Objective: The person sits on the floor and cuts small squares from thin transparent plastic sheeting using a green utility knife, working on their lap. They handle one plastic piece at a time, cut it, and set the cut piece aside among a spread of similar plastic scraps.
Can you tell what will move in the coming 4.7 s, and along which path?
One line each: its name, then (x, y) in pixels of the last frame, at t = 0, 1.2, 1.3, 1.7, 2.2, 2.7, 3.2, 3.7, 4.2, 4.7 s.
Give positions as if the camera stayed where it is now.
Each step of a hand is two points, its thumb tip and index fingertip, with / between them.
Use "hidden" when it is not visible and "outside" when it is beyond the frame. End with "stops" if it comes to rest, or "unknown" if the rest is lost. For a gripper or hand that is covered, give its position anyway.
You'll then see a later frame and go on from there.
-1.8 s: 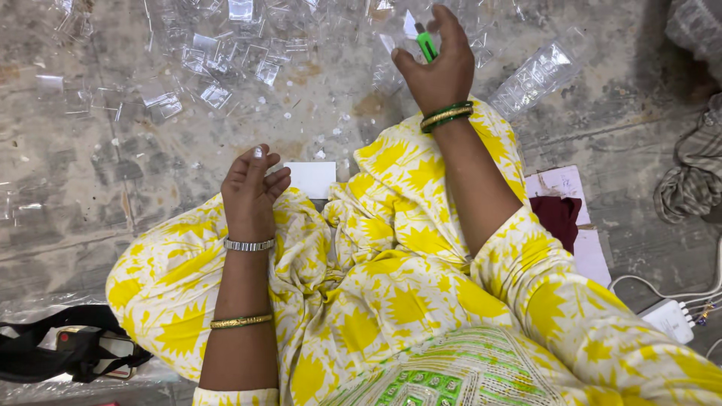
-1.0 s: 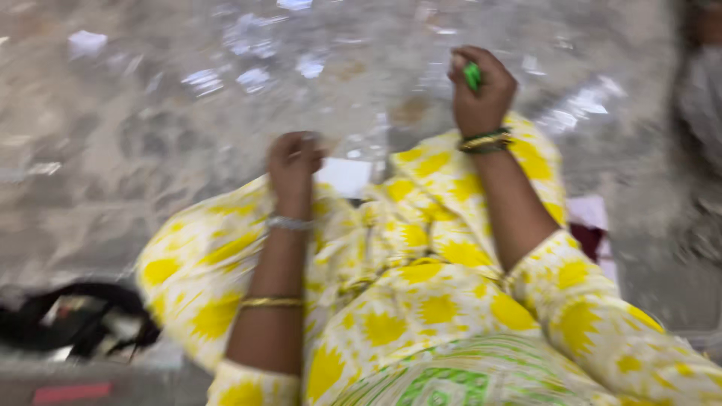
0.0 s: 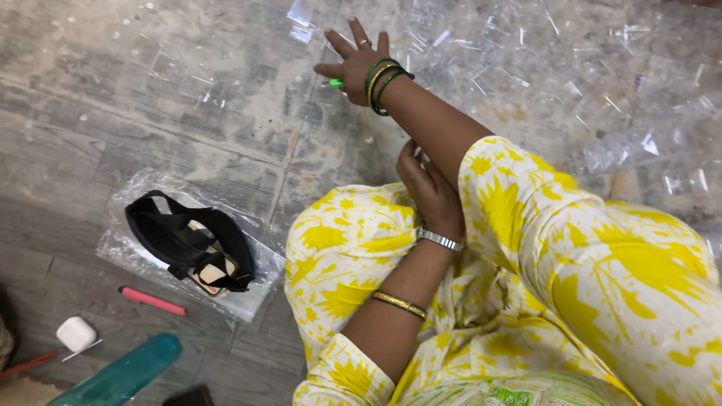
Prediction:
green utility knife: (335, 82) (569, 212) (562, 207) (531, 183) (516, 189) (512, 194) (511, 195) (517, 188) (493, 199) (514, 185)
small clear plastic piece: hidden (508, 162) (507, 168) (484, 182) (477, 173) (474, 170) (475, 172) (482, 171) (467, 172) (480, 169)
left hand: (429, 157)/(414, 138) (494, 175)/(483, 146) (494, 179)/(489, 147) (470, 170)/(457, 169) (463, 164)/(454, 164) (462, 168)/(453, 168) (459, 169)/(463, 166) (464, 177)/(467, 156) (446, 173)/(446, 174) (466, 170)/(462, 166)
right hand: (347, 89)/(318, 69) (570, 170)/(532, 168) (548, 178)/(525, 170) (501, 175)/(503, 178) (492, 177)/(493, 176) (489, 182)/(493, 182) (489, 181)/(492, 184) (498, 173)/(496, 180) (474, 185)/(479, 186) (497, 169)/(499, 179)

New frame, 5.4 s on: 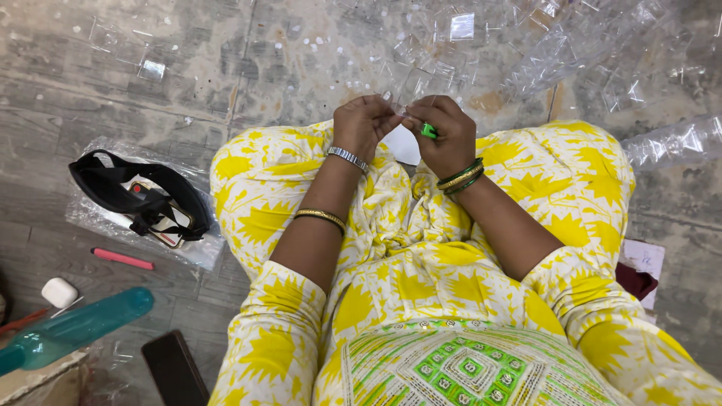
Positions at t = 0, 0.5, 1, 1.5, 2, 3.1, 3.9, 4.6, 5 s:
green utility knife: (429, 132) (428, 138) (420, 144) (432, 140) (484, 105) (471, 109) (445, 112) (451, 114) (466, 105)
small clear plastic piece: (406, 99) (404, 101) (408, 104) (408, 103) (418, 92) (425, 112) (404, 109) (405, 105) (394, 106)
left hand: (383, 101)/(385, 102) (387, 99)/(381, 104) (379, 101)/(376, 110) (390, 105)/(387, 109) (386, 98)/(385, 119) (396, 93)/(432, 105) (408, 108)/(399, 82) (421, 122)/(402, 77) (409, 105)/(387, 75)
right hand: (406, 120)/(411, 110) (404, 127)/(408, 114) (396, 132)/(402, 121) (405, 127)/(411, 120) (465, 80)/(454, 97) (448, 99)/(446, 103) (420, 118)/(417, 115) (420, 121)/(422, 116) (438, 93)/(434, 99)

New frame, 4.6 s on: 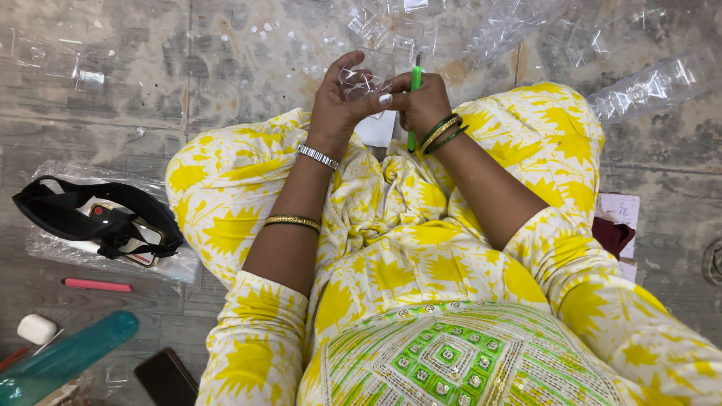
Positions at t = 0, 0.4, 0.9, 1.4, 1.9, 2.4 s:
green utility knife: (415, 88) (429, 76) (428, 79) (426, 83) (431, 81) (437, 101)
small clear plastic piece: (367, 85) (356, 87) (383, 97) (383, 92) (383, 81) (396, 97)
left hand: (384, 100)/(359, 55) (369, 84)/(343, 55) (368, 87)/(352, 59) (372, 91)/(371, 79) (385, 93)/(366, 86) (386, 103)/(373, 102)
right hand: (384, 99)/(386, 93) (398, 68)/(396, 75) (395, 77)/(392, 70) (391, 88)/(398, 76) (400, 84)/(401, 77) (420, 73)/(414, 78)

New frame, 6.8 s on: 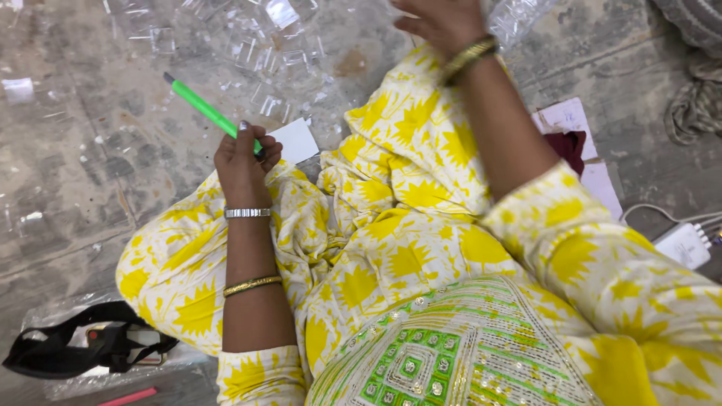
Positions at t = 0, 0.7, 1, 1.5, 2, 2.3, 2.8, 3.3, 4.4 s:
green utility knife: (209, 111) (232, 89) (229, 83) (241, 74) (318, 130) (365, 99) (407, 89) (419, 80) (312, 32)
long clear plastic strip: hidden (625, 36) (592, 40) stops
small white card: (293, 142) (293, 142) (293, 142) (293, 142) (293, 142) (263, 143) (216, 144) (222, 133) (222, 133)
left hand: (243, 125)/(259, 132) (258, 116)/(265, 117) (251, 110)/(268, 114) (239, 98)/(282, 105) (321, 161)/(360, 176) (283, 103)/(294, 124) (311, 128)/(284, 138) (332, 134)/(317, 141) (243, 51)/(243, 64)
right hand: (429, 1)/outside (581, 46)/(629, 16) (568, 54)/(613, 35) (487, 110)/(510, 80) (312, 142)/(300, 122) (365, 99)/(354, 83) (412, 73)/(393, 70) (424, 66)/(404, 63) (311, 55)/(314, 43)

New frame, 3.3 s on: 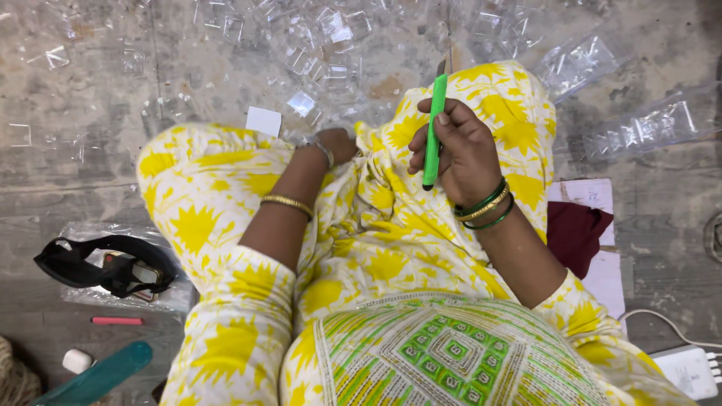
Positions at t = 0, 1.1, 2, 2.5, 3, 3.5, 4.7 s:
green utility knife: (434, 126) (363, 53) (338, 43) (324, 63) (399, 46) (367, 59) (348, 36)
small clear plastic piece: hidden (305, 61) (291, 65) (275, 53) hidden hidden hidden
small clear plastic piece: hidden hidden hidden hidden hidden (334, 68) (302, 57)
left hand: (359, 148)/(346, 150) (295, 57)/(295, 67) (272, 34)/(309, 60) (246, 31)/(275, 37) (319, 67)/(306, 69) (332, 76)/(316, 68) (282, 39)/(297, 55)
right hand: (441, 116)/(425, 107) (357, 73)/(363, 63) (337, 53)/(340, 45) (326, 67)/(331, 75) (396, 60)/(408, 53) (350, 70)/(352, 58) (349, 25)/(356, 57)

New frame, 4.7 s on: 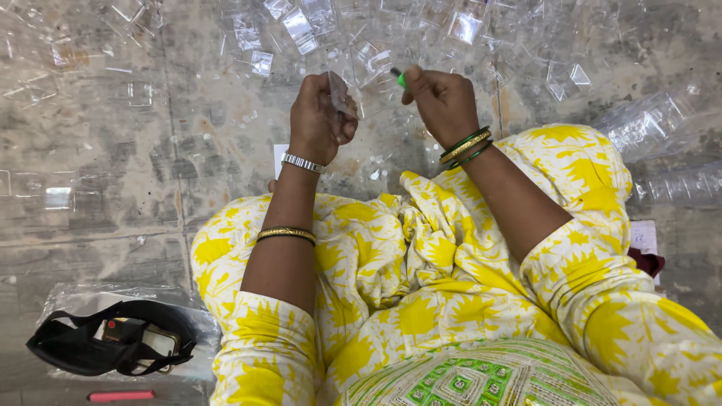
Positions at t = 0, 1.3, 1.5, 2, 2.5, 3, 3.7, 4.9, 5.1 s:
green utility knife: (403, 79) (418, 87) (422, 100) (423, 111) (483, 38) (502, 35) (395, 64) (438, 54) (438, 94)
small clear plastic piece: (344, 96) (364, 103) (366, 104) (369, 103) (456, 44) hidden hidden hidden hidden
small clear plastic piece: hidden hidden hidden hidden hidden hidden (376, 69) (386, 63) (390, 107)
left hand: (323, 76)/(339, 94) (325, 80)/(339, 89) (330, 86)/(342, 90) (323, 85)/(331, 85) (365, 94)/(345, 99) (342, 75)/(338, 73) (332, 72)/(317, 65) (350, 57)/(350, 81) (358, 69)/(378, 93)
right hand: (410, 69)/(406, 99) (385, 91)/(387, 93) (392, 104)/(388, 104) (396, 107)/(397, 125) (455, 58)/(455, 49) (479, 47)/(479, 36) (396, 74)/(391, 56) (422, 80)/(429, 71) (409, 108)/(418, 95)

